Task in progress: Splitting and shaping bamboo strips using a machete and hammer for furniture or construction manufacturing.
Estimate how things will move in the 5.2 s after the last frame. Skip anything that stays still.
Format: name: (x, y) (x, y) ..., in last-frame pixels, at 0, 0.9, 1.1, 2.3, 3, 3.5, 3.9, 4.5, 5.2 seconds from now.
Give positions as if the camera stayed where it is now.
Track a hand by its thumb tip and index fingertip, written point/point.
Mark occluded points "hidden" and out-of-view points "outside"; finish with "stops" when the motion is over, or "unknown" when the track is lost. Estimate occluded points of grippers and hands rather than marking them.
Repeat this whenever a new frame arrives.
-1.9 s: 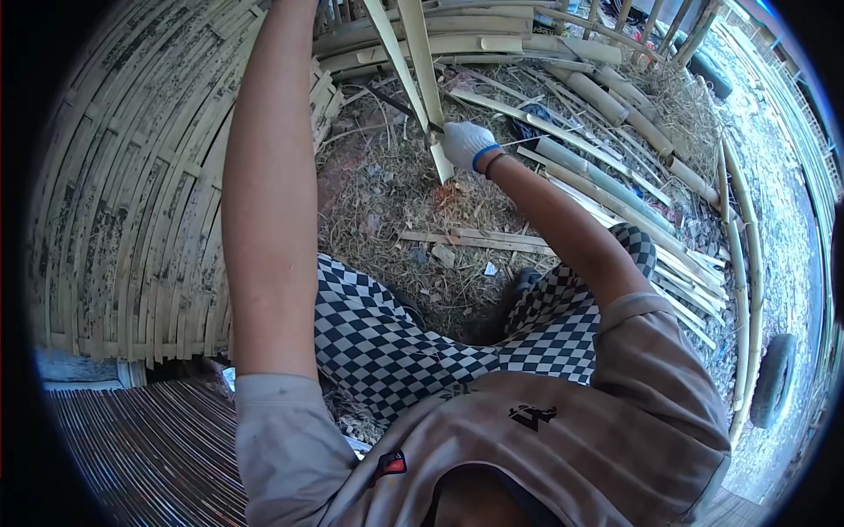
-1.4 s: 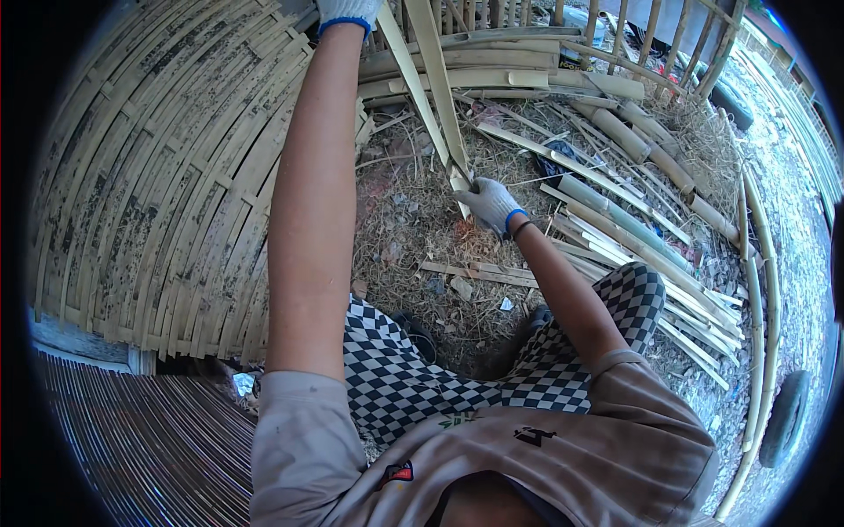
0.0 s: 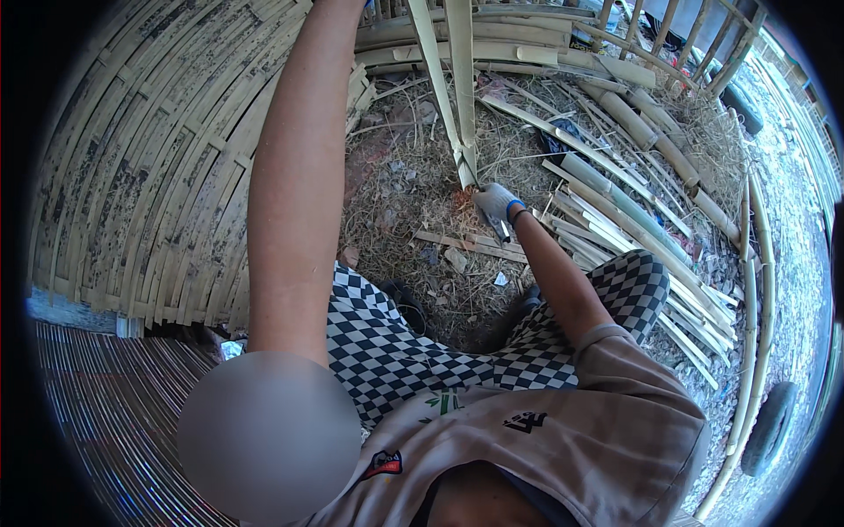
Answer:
machete: (480, 192) (472, 203) (487, 221) (475, 216) stops
split bamboo slat: (451, 72) (462, 58) (462, 37) (386, 87) (407, 101) (420, 143) (441, 161) (619, 185) (640, 232)
left hand: outside outside outside (291, 19)/(305, 19) (400, 86)/(402, 77) (431, 79)/(427, 85) (464, 118)/(450, 105) (463, 142)/(452, 124) (476, 240)/(469, 229)
right hand: (472, 197)/(478, 207) (473, 224)/(482, 228) (473, 233)/(486, 236) (413, 181)/(418, 193) (424, 155)/(423, 144) (408, 137)/(434, 103) (421, 193)/(418, 198) (633, 173)/(613, 189) (532, 130)/(540, 125)

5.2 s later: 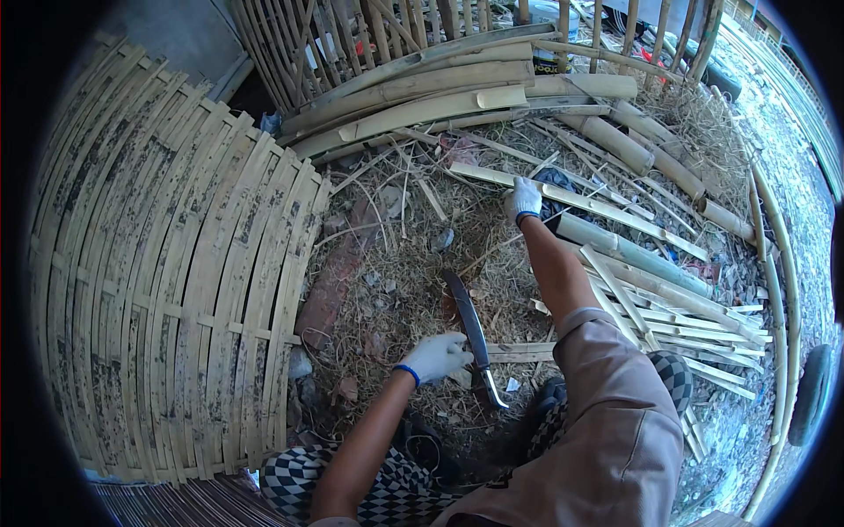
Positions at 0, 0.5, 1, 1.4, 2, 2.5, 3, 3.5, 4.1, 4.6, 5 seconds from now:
wide bamboo slat: (580, 202) (564, 200) (457, 90) (181, 96) (226, 154) (214, 171) (165, 175) (187, 155) (190, 157) (176, 168) (261, 145)
left hand: (470, 357)/(461, 339) (450, 350)/(443, 333) (366, 226)/(330, 185) unknown
right hand: (507, 190)/(514, 181) (511, 186)/(515, 172) (379, 69)/(375, 25) unknown

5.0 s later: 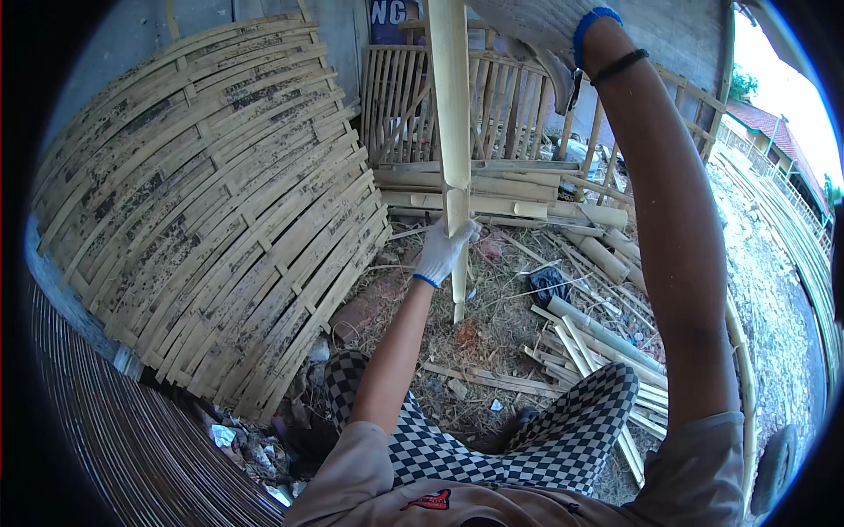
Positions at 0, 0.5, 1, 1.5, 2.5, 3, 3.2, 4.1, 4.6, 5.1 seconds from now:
machete: (551, 63) (507, 28) (493, 103) (508, 118) (489, 147) (538, 140) (519, 173) (516, 153) (494, 283) (462, 307)
wide bamboo slat: (455, 171) (477, 162) (469, 166) (501, 162) (496, 167) (520, 171) (507, 178) (498, 180) (503, 197) (412, 195)
left hand: (465, 207)/(470, 216) (465, 233)/(458, 235) (471, 239)/(460, 231) (490, 216)/(492, 223) (482, 206)/(480, 210) (519, 215)/(519, 231) (511, 236)/(499, 245) (525, 43)/(502, 43) (522, 38)/(520, 50) (378, 79)/(378, 99)
right hand: outside/(500, 6) (509, 40)/(521, 53) (521, 111)/(526, 112) (517, 144)/(530, 146) (471, 167)/(486, 171) (565, 157)/(570, 160) (540, 180)/(546, 182) (517, 163)/(535, 176) (503, 286)/(509, 286) (450, 312)/(462, 328)

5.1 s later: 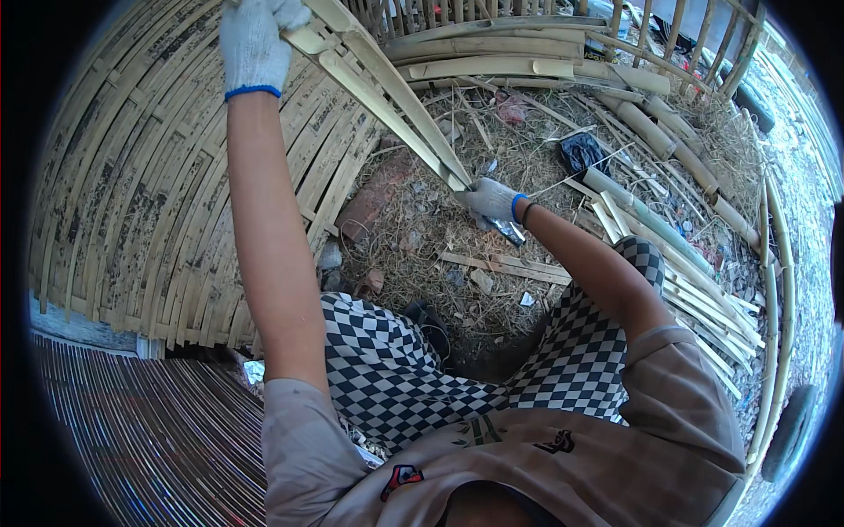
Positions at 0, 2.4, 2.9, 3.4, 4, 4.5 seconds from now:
machete: (467, 190) (462, 156) (442, 178) (447, 172) (451, 175) hidden
wide bamboo slat: (353, 63) hidden (354, 99) (362, 74) (351, 45) (352, 38)
right hand: (458, 196)/(476, 214) (469, 175)/(478, 175) (458, 193)/(468, 196) (462, 190)/(479, 195) (462, 198)/(477, 202) unknown

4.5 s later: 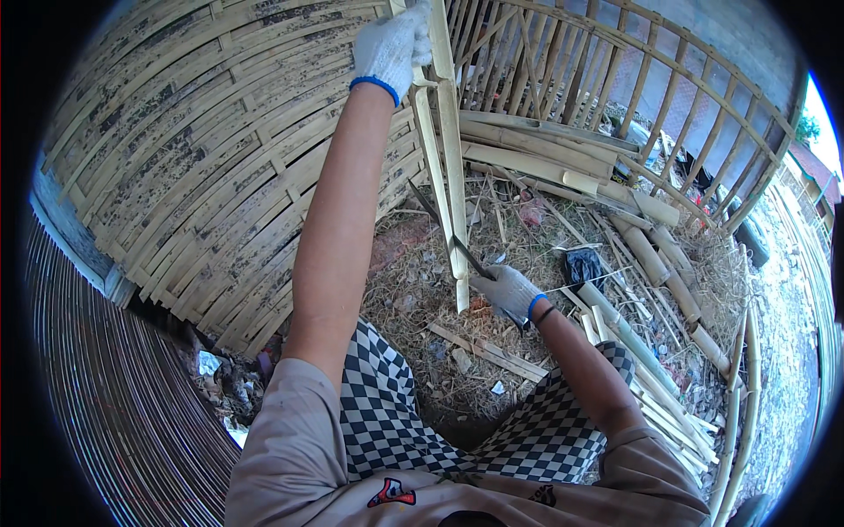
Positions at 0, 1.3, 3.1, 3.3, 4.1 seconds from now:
machete: hidden (471, 241) (480, 259) (472, 258) (472, 265)
wide bamboo slat: (437, 99) (435, 114) hidden hidden (481, 154)

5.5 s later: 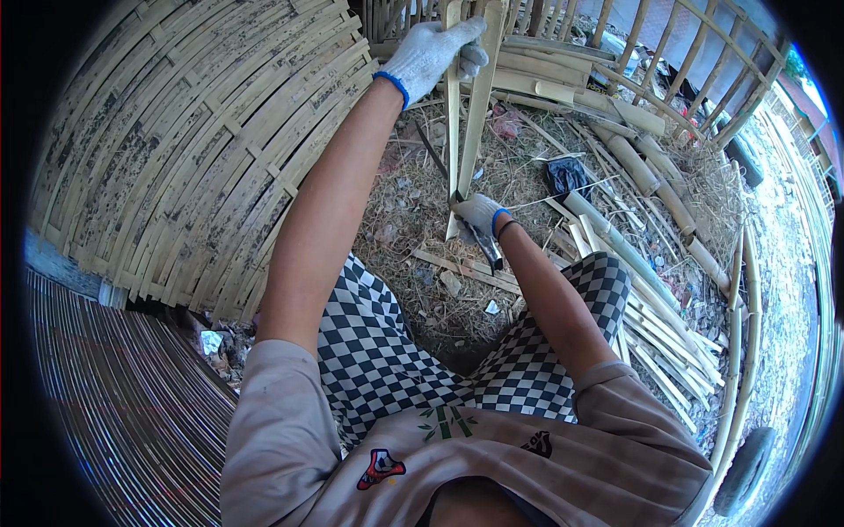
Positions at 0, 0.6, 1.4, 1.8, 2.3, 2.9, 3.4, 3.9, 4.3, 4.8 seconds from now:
machete: (452, 191) (442, 190) (436, 205) (449, 243) (433, 246) stops
wide bamboo slat: (470, 72) (478, 67) (406, 66) (385, 72) (393, 90) (546, 140) (546, 189) (541, 181) (603, 226) (643, 278)
left hand: (490, 28)/(485, 44) (537, 39)/(521, 61) (480, 19)/(485, 44) (449, 47)/(451, 67) (434, 108)/(422, 107) (424, 86)/(403, 63) (432, 91)/(412, 69) (436, 108)/(420, 90) (436, 120)/(421, 103) (468, 156)/(450, 135)
right hand: (454, 207)/(461, 223) (475, 212)/(485, 212) (464, 223)/(477, 222) (451, 255)/(458, 255) (435, 255)/(456, 243) (454, 200)/(454, 210) (471, 224)/(492, 234) (500, 194)/(497, 202) (568, 202)/(558, 207) (522, 178)/(510, 181)

